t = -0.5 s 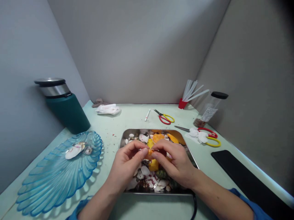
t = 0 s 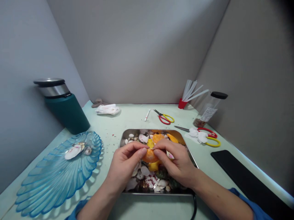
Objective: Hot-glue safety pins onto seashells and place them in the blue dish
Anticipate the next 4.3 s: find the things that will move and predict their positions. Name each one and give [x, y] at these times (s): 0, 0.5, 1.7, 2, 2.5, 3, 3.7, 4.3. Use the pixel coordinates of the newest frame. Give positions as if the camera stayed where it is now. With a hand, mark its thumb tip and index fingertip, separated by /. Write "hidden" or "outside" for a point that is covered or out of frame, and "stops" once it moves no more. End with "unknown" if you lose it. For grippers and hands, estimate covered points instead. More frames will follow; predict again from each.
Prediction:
left hand: [147, 150]/[149, 150] [142, 145]/[145, 143] [148, 150]/[150, 147] [148, 151]/[149, 151] [147, 146]/[147, 138] [150, 155]/[150, 138] [145, 148]/[155, 145] [148, 148]/[154, 144]
right hand: [157, 151]/[154, 154] [151, 155]/[156, 158] [155, 151]/[154, 152] [155, 151]/[154, 151] [153, 155]/[151, 153] [152, 165]/[149, 151] [157, 149]/[150, 145] [156, 150]/[157, 152]

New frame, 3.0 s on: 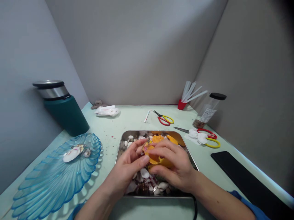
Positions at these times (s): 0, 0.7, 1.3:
orange seashell with safety pin: [151, 155] [145, 158] [146, 158]
left hand: [149, 157]/[150, 140] [144, 150]/[154, 147] [148, 150]/[153, 146]
right hand: [151, 167]/[148, 153] [157, 151]/[149, 147] [156, 152]/[156, 154]

